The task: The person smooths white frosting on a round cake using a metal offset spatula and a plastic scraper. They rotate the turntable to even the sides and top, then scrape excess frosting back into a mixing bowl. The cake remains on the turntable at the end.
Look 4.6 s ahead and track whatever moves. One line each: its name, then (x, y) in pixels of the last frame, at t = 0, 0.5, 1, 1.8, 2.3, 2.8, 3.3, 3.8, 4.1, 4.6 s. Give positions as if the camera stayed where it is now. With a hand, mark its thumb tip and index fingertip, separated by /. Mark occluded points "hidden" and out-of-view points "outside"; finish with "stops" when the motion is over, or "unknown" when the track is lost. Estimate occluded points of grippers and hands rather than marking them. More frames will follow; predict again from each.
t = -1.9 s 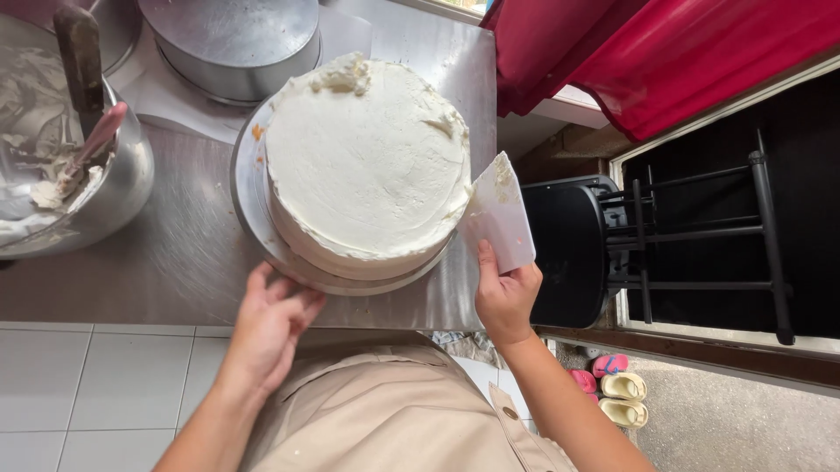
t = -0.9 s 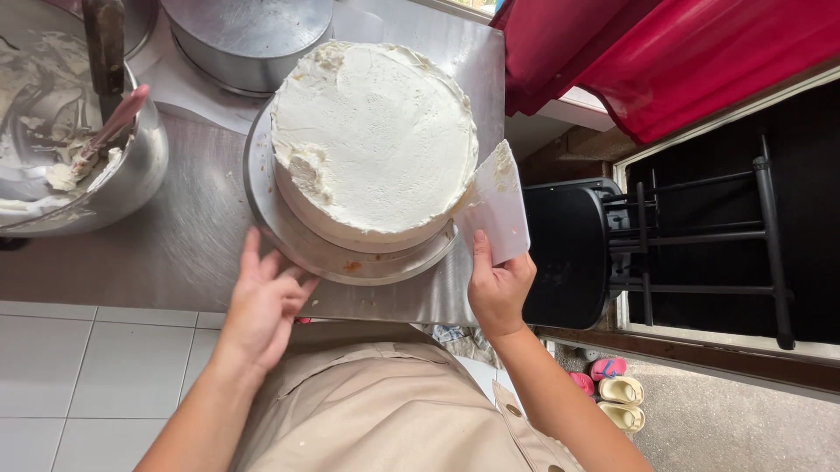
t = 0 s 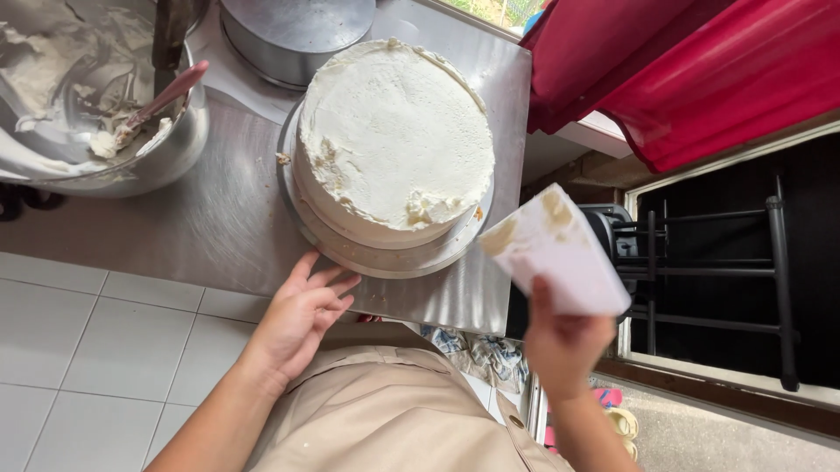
round white frosted cake: (394, 142) (391, 105) stops
metal cake turntable: (383, 178) (372, 143) stops
white plastic scraper: (556, 253) (532, 197) (165, 145) outside (46, 187) outside outside outside outside outside
metal offset spatula with dark handle: (165, 66) (165, 66) (165, 66) outside (7, 14) (302, 216) (300, 96) (292, 189) (358, 243) (342, 165)
left hand: (334, 304)/(326, 244) (325, 296)/(315, 232) (89, 254)/(134, 258) outside outside outside outside outside outside outside
right hand: (537, 282)/(551, 264) (561, 229)/(552, 182) (72, 209)/(95, 174) outside (189, 179)/(106, 102) (404, 246)/(345, 204) (318, 217)/(296, 193) (327, 247)/(324, 229) (407, 300)/(399, 284) (424, 218)/(414, 188)

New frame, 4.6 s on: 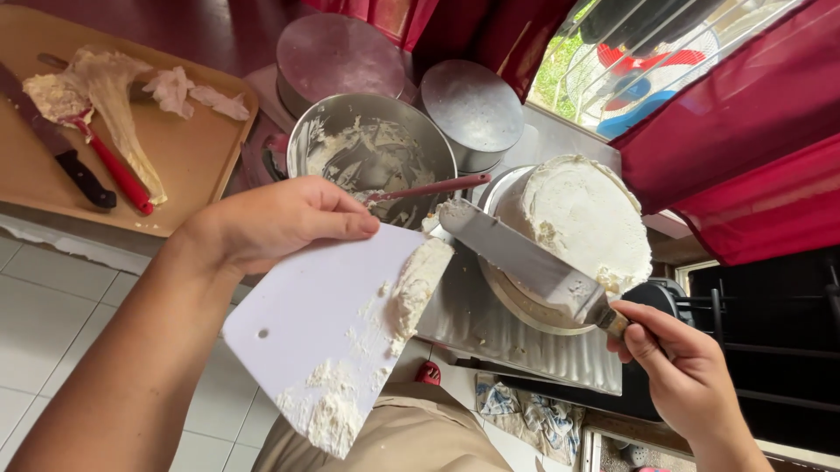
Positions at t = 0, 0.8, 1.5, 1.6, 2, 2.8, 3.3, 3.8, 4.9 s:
round white frosted cake: (577, 229) (577, 229) (577, 229) (577, 229) (577, 229) (577, 229) (548, 230) (565, 227) (567, 214)
metal cake turntable: (551, 252) (551, 252) (551, 252) (551, 252) (551, 252) (551, 252) (520, 261) (535, 251) (534, 241)
white plastic scraper: (335, 328) (344, 294) (151, 204) (144, 207) (202, 202) hidden hidden hidden hidden
metal offset spatula with dark handle: (551, 278) (509, 313) (643, 246) (663, 254) (707, 325) (716, 272) (558, 219) (543, 204) (529, 141)
left hand: (370, 224)/(384, 243) (390, 208)/(387, 235) (86, 173)/(103, 178) (80, 166)/(90, 176) (236, 139)/(233, 143) (493, 380)/(461, 333) (491, 339)/(461, 287) (487, 313)/(449, 261) (503, 317)/(451, 270)
right hand: (631, 331)/(615, 306) (580, 343)/(549, 340) (669, 329)/(621, 331) (688, 335)/(633, 334) (720, 406)/(677, 402) (828, 271)/(798, 250) (629, 136)/(589, 150) (602, 138)/(568, 151) (579, 80)/(546, 88)

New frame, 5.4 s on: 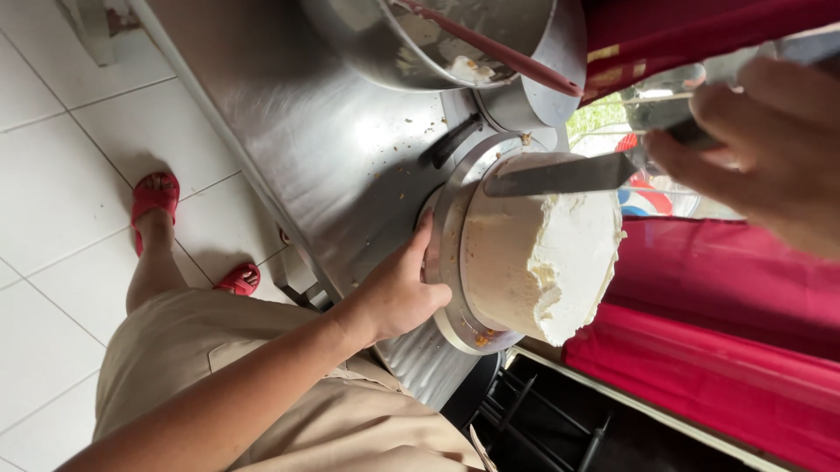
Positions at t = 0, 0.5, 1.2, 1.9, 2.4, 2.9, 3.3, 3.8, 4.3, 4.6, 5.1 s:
round white frosted cake: (542, 246) (543, 246) (541, 259) (535, 253) (537, 260) (535, 262) (540, 266) (534, 262) (518, 259) (524, 263) (524, 263)
metal cake turntable: (488, 244) (491, 244) (485, 250) (480, 243) (484, 243) (483, 243) (488, 247) (483, 243) (470, 239) (486, 247) (486, 247)
metal offset spatula with dark handle: (617, 169) (600, 188) (633, 158) (600, 234) (616, 189) (594, 247) (610, 270) (588, 255) (746, 238) (627, 311) (589, 290)
left hand: (443, 293)/(425, 206) (441, 289)/(426, 196) (438, 316)/(415, 219) (447, 229)/(423, 151) (434, 259)/(420, 191) (435, 265)/(414, 200) (441, 243)/(426, 177) (437, 282)/(410, 219) (417, 246)/(404, 190) (424, 277)/(409, 221) (432, 280)/(412, 226)
right hand: (688, 158)/(666, 139) (673, 132)/(651, 129) (705, 130)/(697, 106) (680, 233)/(653, 215) (687, 211)/(676, 177) (671, 242)/(647, 225) (691, 271)/(709, 238) (680, 249)/(665, 215) (823, 310)/(831, 286) (650, 367)/(659, 350) (619, 351)/(624, 328)

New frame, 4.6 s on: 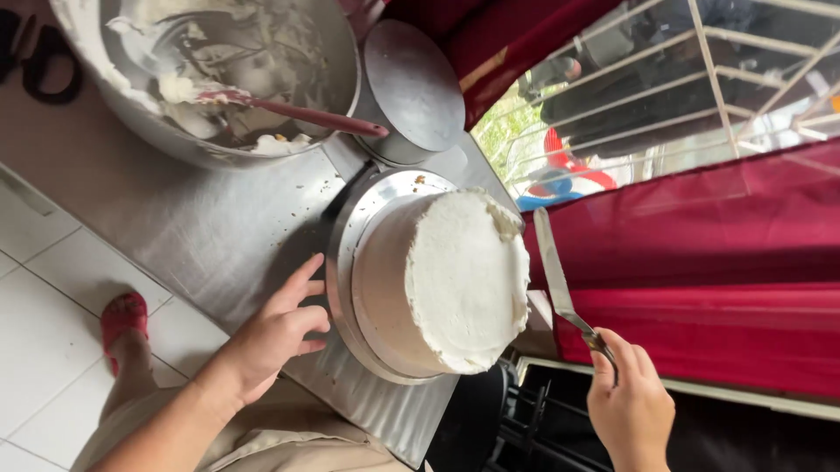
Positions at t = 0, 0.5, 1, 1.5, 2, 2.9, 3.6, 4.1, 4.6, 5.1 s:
round white frosted cake: (444, 282) (444, 282) (444, 282) (439, 261) (441, 258) (438, 264) (437, 258) (435, 253) (439, 255) (435, 246)
metal cake turntable: (404, 275) (404, 275) (404, 275) (390, 250) (391, 246) (389, 251) (386, 246) stops
metal offset spatula with dark handle: (562, 299) (514, 287) (555, 212) (469, 186) (482, 141) (472, 194) (461, 185) (463, 177) (461, 170) (434, 171)
left hand: (327, 314)/(318, 261) (338, 315)/(324, 266) (332, 343)/(324, 270) (332, 353)/(323, 288) (334, 354)/(320, 285) (320, 309)/(308, 245) (318, 301)/(308, 234) (310, 259)/(306, 214) (318, 311)/(311, 246) (310, 246)/(308, 205)
right hand: (596, 351)/(600, 331) (557, 342)/(555, 317) (661, 197)/(632, 181) (543, 162)/(492, 153) (547, 114)/(508, 116) (580, 153)/(504, 159) (532, 132)/(485, 133) (549, 150)/(494, 144) (534, 86)/(481, 104) (501, 127)/(458, 126)

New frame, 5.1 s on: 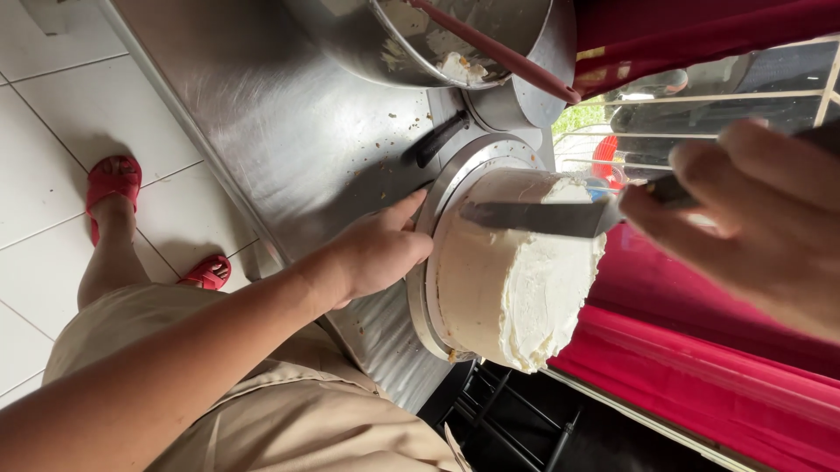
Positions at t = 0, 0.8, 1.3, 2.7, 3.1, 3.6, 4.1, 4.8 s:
metal offset spatula with dark handle: (593, 219) (621, 176) (580, 250) (612, 187) (604, 206) (595, 206) (585, 215) (586, 247)
left hand: (423, 246)/(412, 192) (429, 300)/(412, 217) (436, 242)/(417, 178) (433, 257)/(443, 190) (435, 269)/(429, 194) (423, 299)/(412, 222) (430, 249)/(419, 189) (435, 249)/(417, 180)
right hand: (690, 204)/(649, 189) (691, 160)/(664, 143) (639, 244)/(663, 217) (664, 199)/(683, 167) (679, 207)/(669, 186) (690, 157)/(655, 158) (696, 213)/(636, 204) (677, 251)/(663, 209)

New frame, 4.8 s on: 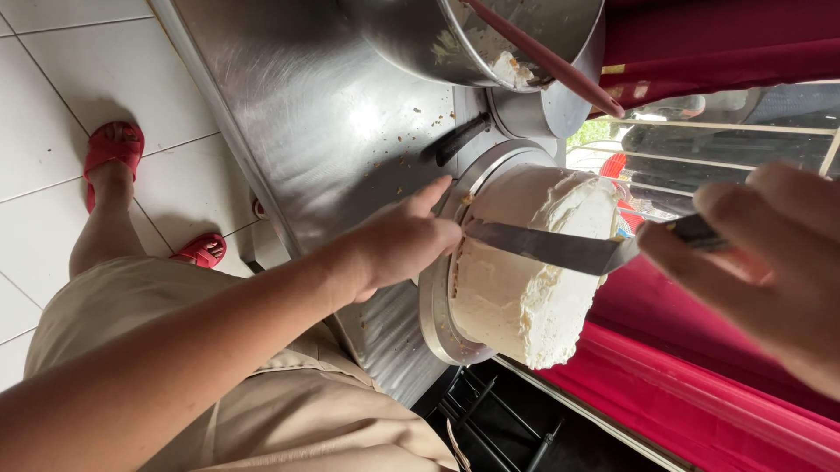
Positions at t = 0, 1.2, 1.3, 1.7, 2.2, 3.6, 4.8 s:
round white frosted cake: (534, 265) (537, 264) (537, 263) (536, 265) (540, 266) (537, 273) (529, 289)
metal offset spatula with dark handle: (601, 256) (611, 244) (628, 208) (622, 226) (610, 264) (624, 238) (597, 291)
left hand: (455, 248)/(437, 180) (455, 239)/(444, 188) (451, 244)/(456, 190) (445, 272)/(427, 208) (467, 226)/(451, 175) (445, 280)/(421, 220) (474, 230)/(446, 172)
right hand: (691, 265)/(680, 224) (741, 255)/(666, 241) (722, 227)/(670, 203) (702, 229)/(680, 209) (738, 291)/(671, 266) (699, 255)/(680, 220) (710, 307)/(649, 287)

